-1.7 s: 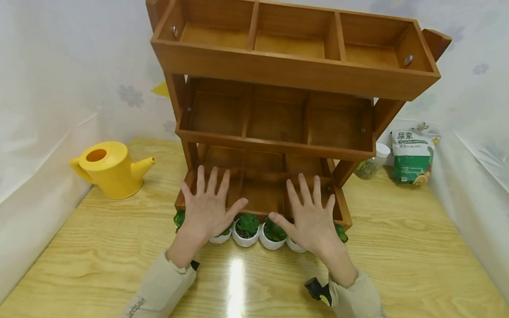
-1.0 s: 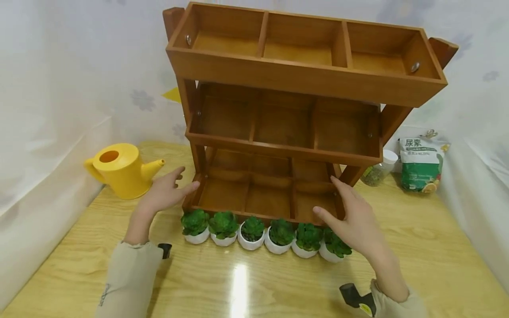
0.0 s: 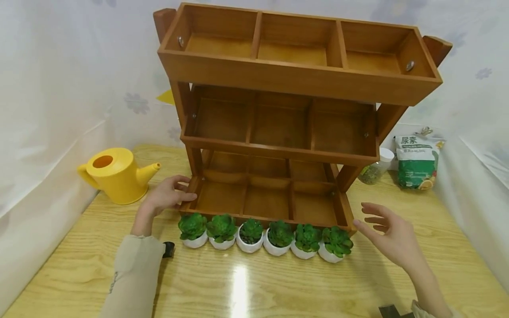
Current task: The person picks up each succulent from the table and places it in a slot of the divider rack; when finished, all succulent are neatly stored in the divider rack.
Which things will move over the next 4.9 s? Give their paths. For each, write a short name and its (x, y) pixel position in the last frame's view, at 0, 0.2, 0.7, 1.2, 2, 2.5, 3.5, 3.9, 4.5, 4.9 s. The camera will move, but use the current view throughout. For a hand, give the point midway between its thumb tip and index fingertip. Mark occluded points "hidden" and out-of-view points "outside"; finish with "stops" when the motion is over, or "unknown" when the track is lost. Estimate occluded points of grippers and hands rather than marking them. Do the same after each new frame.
green succulent in white pot: (335, 246) (335, 246) (335, 246) (333, 246) (338, 248) (341, 240) (321, 196) (313, 198) (309, 200) (310, 203)
right hand: (360, 212) (357, 224) (346, 251) (334, 244) (340, 247) (347, 233) (327, 191) (319, 193) (314, 198) (314, 203)

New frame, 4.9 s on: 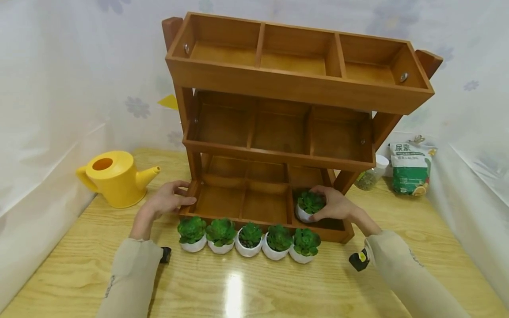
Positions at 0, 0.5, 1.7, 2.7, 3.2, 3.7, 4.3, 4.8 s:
green succulent in white pot: (305, 246) (305, 246) (305, 246) (305, 245) (306, 246) (310, 246) (314, 224) (290, 203)
right hand: (312, 207) (317, 199) (318, 247) (308, 247) (308, 248) (313, 245) (317, 220) (294, 200)

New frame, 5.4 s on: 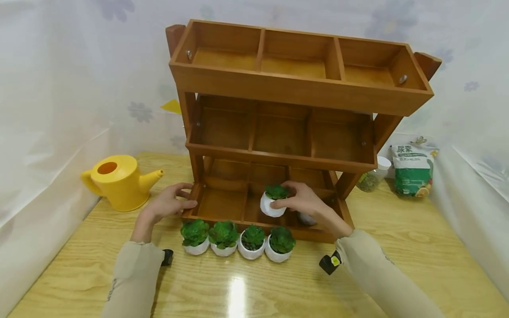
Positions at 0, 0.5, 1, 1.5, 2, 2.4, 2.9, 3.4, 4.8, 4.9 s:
green succulent in white pot: (274, 201) (266, 197) (263, 200) stops
right hand: (276, 197) (267, 193) (265, 197) (264, 201) (275, 192) (284, 210) (295, 235) (289, 250) (283, 250) (283, 251)

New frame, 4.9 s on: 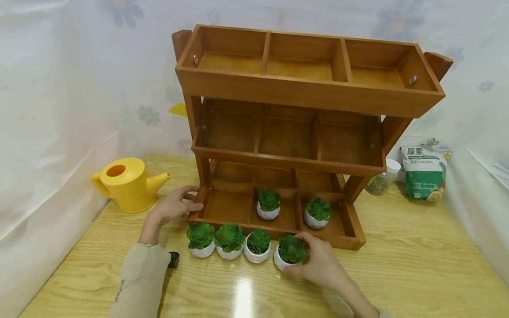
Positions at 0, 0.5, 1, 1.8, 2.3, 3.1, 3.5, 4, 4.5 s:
green succulent in white pot: (289, 254) (292, 249) (276, 231) (250, 195) (235, 193) (224, 195) (223, 198) (223, 204) (223, 204)
right hand: (289, 255) (293, 248) (279, 231) (252, 195) (237, 189) (225, 194) (223, 195) (223, 202) (223, 203)

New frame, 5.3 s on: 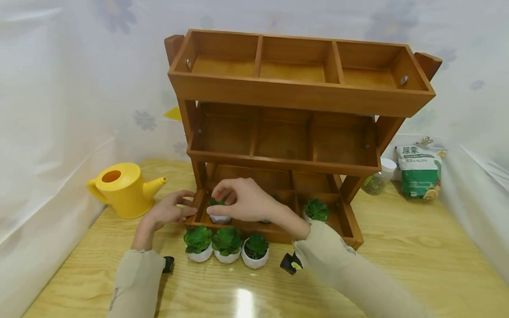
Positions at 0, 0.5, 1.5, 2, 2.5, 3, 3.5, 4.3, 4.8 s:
spiky succulent in white pot: (255, 251) (255, 251) (255, 251) (256, 251) (257, 252) (258, 245) (273, 201) (308, 143) (334, 136)
right hand: (213, 206) (258, 212) (260, 251) (257, 251) (259, 252) (264, 240) (280, 197) (313, 141) (341, 131)

